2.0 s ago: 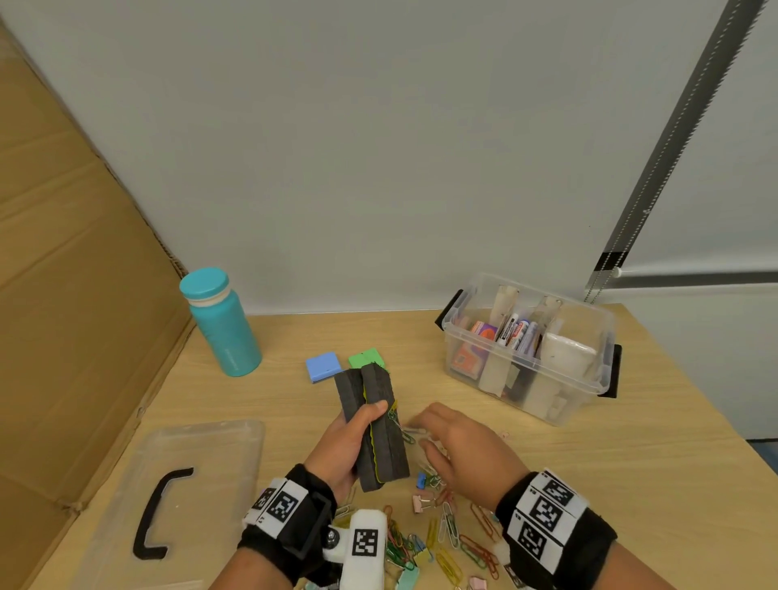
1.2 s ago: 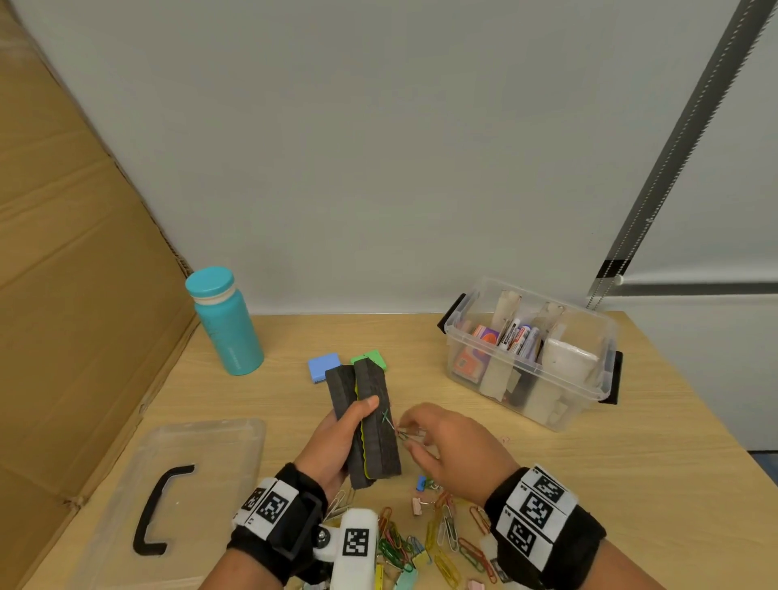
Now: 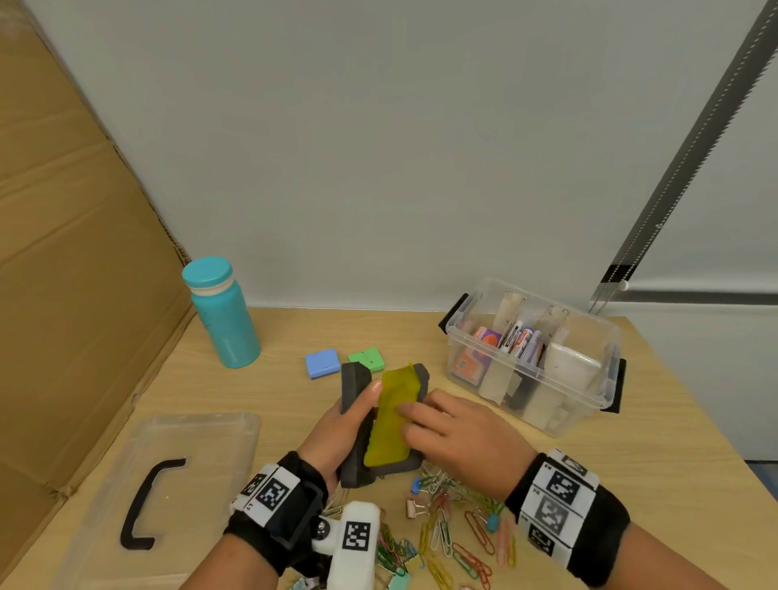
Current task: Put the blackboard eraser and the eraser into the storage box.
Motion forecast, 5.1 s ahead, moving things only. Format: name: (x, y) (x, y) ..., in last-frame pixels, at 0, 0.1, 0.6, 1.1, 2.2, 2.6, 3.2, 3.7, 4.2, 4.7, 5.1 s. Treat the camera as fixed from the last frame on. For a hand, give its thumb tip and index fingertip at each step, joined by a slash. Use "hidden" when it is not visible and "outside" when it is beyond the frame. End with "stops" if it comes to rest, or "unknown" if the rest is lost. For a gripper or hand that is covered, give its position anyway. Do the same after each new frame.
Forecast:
yellow and black blackboard eraser: (395, 417) (418, 385) (481, 285) (483, 309) (485, 331) (485, 331) hidden hidden hidden hidden hidden
blue and black blackboard eraser: (355, 426) (349, 423) (331, 422) (328, 422) (432, 350) (533, 291) (462, 334) (453, 345) stops
clear plastic storage box: (532, 356) (532, 356) (532, 356) (532, 356) (532, 356) (528, 358) (509, 359) stops
small green plastic case: (367, 360) (367, 360) (367, 360) (367, 360) (367, 360) (367, 360) (367, 360) (367, 360) (358, 362) (361, 370) (420, 327)
small blue plastic case: (322, 362) (322, 362) (322, 362) (322, 362) (322, 362) (322, 362) (322, 362) (322, 362) (331, 364) (336, 365) (332, 382)
left hand: (384, 384)/(395, 386) (372, 382)/(378, 383) (349, 379)/(357, 386) (346, 380)/(353, 383) (444, 334)/(440, 320) (457, 320)/(450, 316) (445, 343)/(444, 353) (429, 350)/(432, 345) (325, 373)/(337, 341) (313, 380)/(334, 358) (321, 390)/(335, 376)
right hand: (415, 439)/(406, 434) (438, 406)/(429, 389) (492, 288)/(490, 269) (502, 312)/(497, 310) (455, 414)/(436, 355) (529, 313)/(534, 287) (466, 350)/(472, 345) (460, 346)/(446, 345) (379, 375)/(362, 338) (384, 383)/(374, 367) (421, 336)/(426, 320)

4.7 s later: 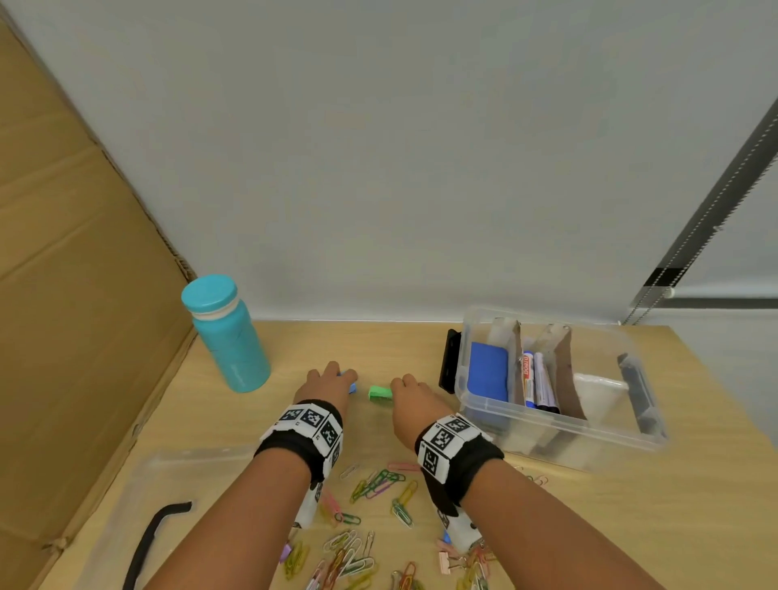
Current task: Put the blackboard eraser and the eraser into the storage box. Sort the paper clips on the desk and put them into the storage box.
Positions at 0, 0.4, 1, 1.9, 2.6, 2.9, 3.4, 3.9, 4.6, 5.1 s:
clear plastic storage box: (551, 391) (551, 391) (551, 391) (551, 391) (512, 398) (504, 396) (503, 392) (518, 394) stops
small green plastic case: (381, 393) (453, 358) (480, 374) hidden (461, 389) stops
small blue plastic case: (353, 388) (349, 410) (357, 435) (466, 396) (480, 351) (455, 348) (458, 358) stops
left hand: (328, 406)/(350, 379) (338, 420)/(353, 402) (356, 443)/(364, 409) (482, 415)/(481, 384) (449, 368)/(439, 353) (442, 369)/(432, 363) (433, 372)/(415, 361) (450, 510)/(461, 502) (450, 539)/(453, 509) (446, 517)/(442, 526)
right hand: (407, 410)/(395, 390) (455, 371)/(459, 351) (490, 375)/(492, 358) (473, 403)/(455, 372) (481, 343)/(487, 323) (465, 353)/(472, 337) (485, 338)/(471, 310) (533, 507)/(500, 487) (539, 508)/(531, 500) (522, 586)/(532, 569)

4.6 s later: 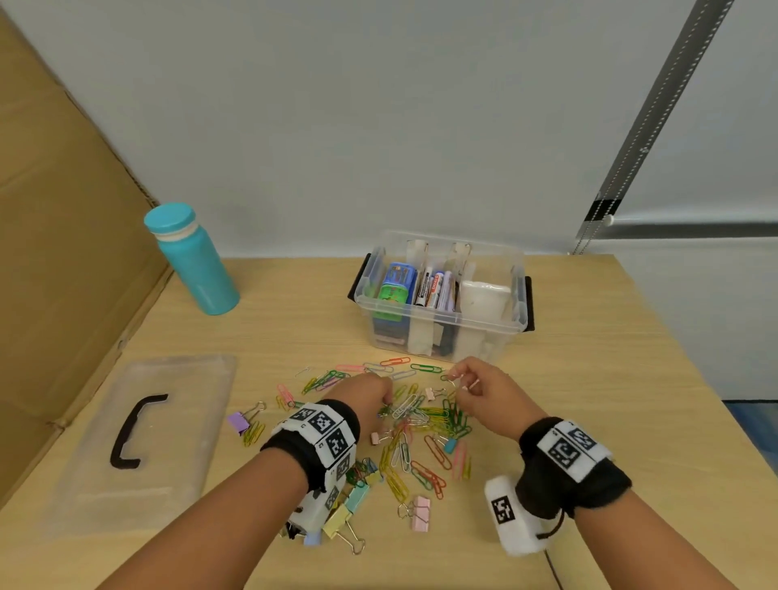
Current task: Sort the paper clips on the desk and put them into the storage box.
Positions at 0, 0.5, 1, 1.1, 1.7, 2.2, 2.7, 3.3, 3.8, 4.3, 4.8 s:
pink binder clip: (421, 513) (421, 513) (421, 513) (421, 513) (421, 513) (421, 513) (423, 506) (385, 398) (398, 363) hidden hidden
small teal binder clip: (451, 445) (455, 441) (461, 437) (462, 436) (489, 417) hidden hidden hidden hidden hidden hidden
left hand: (382, 417)/(388, 398) (374, 396)/(372, 404) (379, 425)/(375, 412) (378, 426)/(375, 414) (391, 417)/(387, 405) (414, 439)/(409, 451) (425, 515)/(426, 473) (391, 412)/(388, 387) (407, 378)/(401, 352) (487, 250)/(486, 233) (455, 256)/(469, 247)
right hand: (455, 390)/(449, 384) (436, 447)/(446, 435) (444, 439)/(458, 428) (447, 440)/(460, 429) (472, 403)/(463, 392) (431, 397)/(426, 386) (441, 410)/(444, 404) (486, 253)/(498, 263) (504, 288)/(510, 271) (499, 309)/(505, 284) (502, 307)/(508, 283)

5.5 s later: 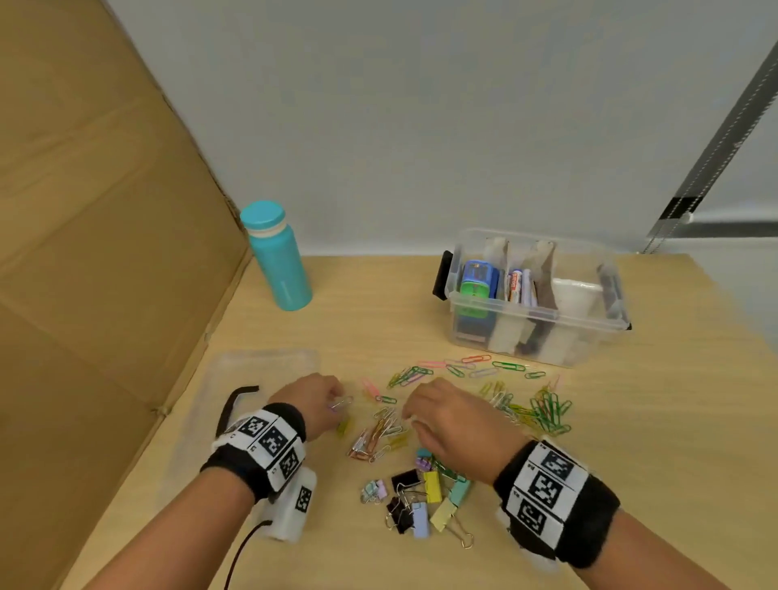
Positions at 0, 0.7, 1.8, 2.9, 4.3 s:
small light blue binder clip: hidden (368, 431) (380, 429) (356, 402) hidden
left hand: (344, 414)/(341, 394) (333, 403)/(331, 378) (362, 425)/(360, 424) (355, 404)/(356, 392) (578, 263)/(579, 247)
right hand: (418, 419)/(405, 415) (368, 429)/(378, 395) (393, 430)/(386, 409) (383, 476)/(370, 468) (606, 316)/(609, 284)

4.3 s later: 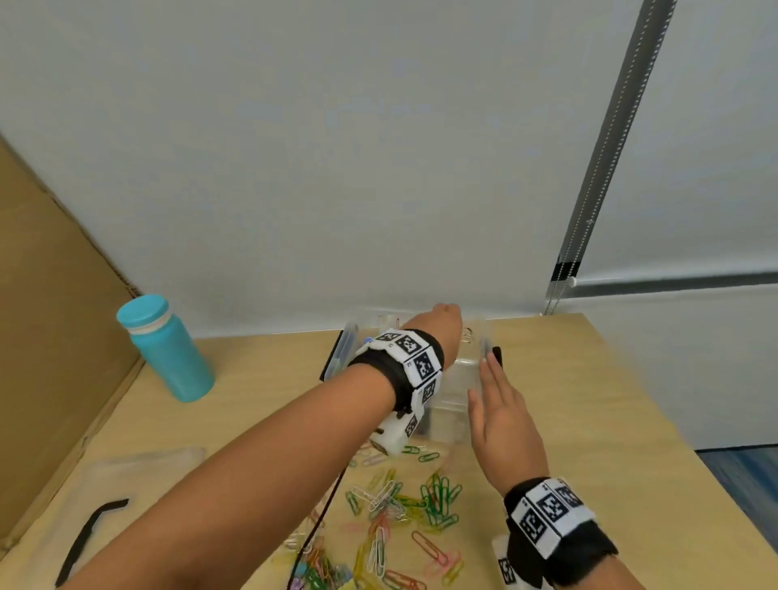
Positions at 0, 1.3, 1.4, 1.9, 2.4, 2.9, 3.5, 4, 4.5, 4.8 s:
yellow binder clip: hidden outside outside outside outside outside outside outside (287, 570) (316, 495)
mint green binder clip: hidden hidden hidden hidden outside outside (344, 576) (362, 563) (427, 412) hidden
black binder clip: outside outside outside outside outside outside outside (248, 573) (245, 582) (244, 586)
left hand: (447, 341)/(450, 323) outside outside (265, 587)/(278, 559) (256, 545)/(280, 536) outside/(281, 568) outside/(287, 562) (264, 578)/(263, 580) (285, 569)/(279, 561) (312, 501)/(306, 494)
right hand: (471, 394)/(479, 359) outside outside outside/(304, 589) (338, 556)/(336, 547) outside/(336, 561) (336, 588)/(341, 546) (354, 576)/(355, 544) (428, 409)/(429, 420) (454, 330)/(473, 344)

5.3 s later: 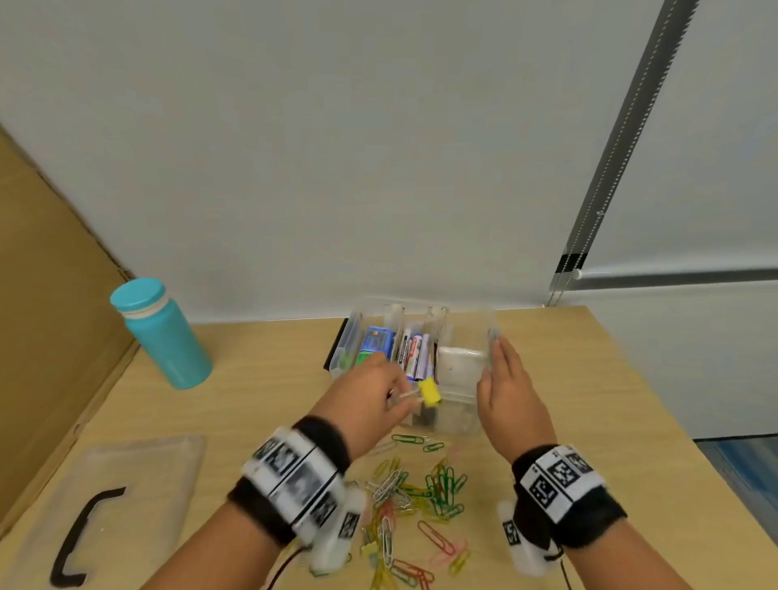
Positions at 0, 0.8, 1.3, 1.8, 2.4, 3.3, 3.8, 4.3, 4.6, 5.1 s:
periwinkle blue binder clip: outside outside outside outside outside (258, 556) (297, 489) (287, 502) (288, 502) (313, 470)
black binder clip: (248, 581) (248, 581) (248, 581) (247, 580) (232, 538) hidden hidden hidden hidden hidden
small purple binder clip: (308, 545) (308, 545) (308, 545) (335, 522) (368, 495) (355, 508) (482, 355) hidden hidden hidden
small teal binder clip: (308, 537) (308, 537) (308, 537) (308, 537) (308, 537) (325, 508) hidden hidden hidden hidden
left hand: (424, 398)/(413, 398) (429, 345)/(428, 337) (266, 572)/(272, 550) (248, 584)/(272, 565) (242, 539)/(261, 528) (280, 571)/(269, 546) (316, 493)/(294, 479) (303, 506)/(286, 493) (302, 506)/(287, 494) (328, 476)/(311, 465)
right hand: (486, 371)/(494, 334) (487, 372)/(496, 336) (381, 448)/(367, 424) (306, 541)/(301, 535) (364, 483)/(352, 484) (321, 514)/(320, 509) (451, 351)/(453, 349) (442, 345)/(436, 329) (367, 555)/(363, 532) (393, 561)/(393, 546)

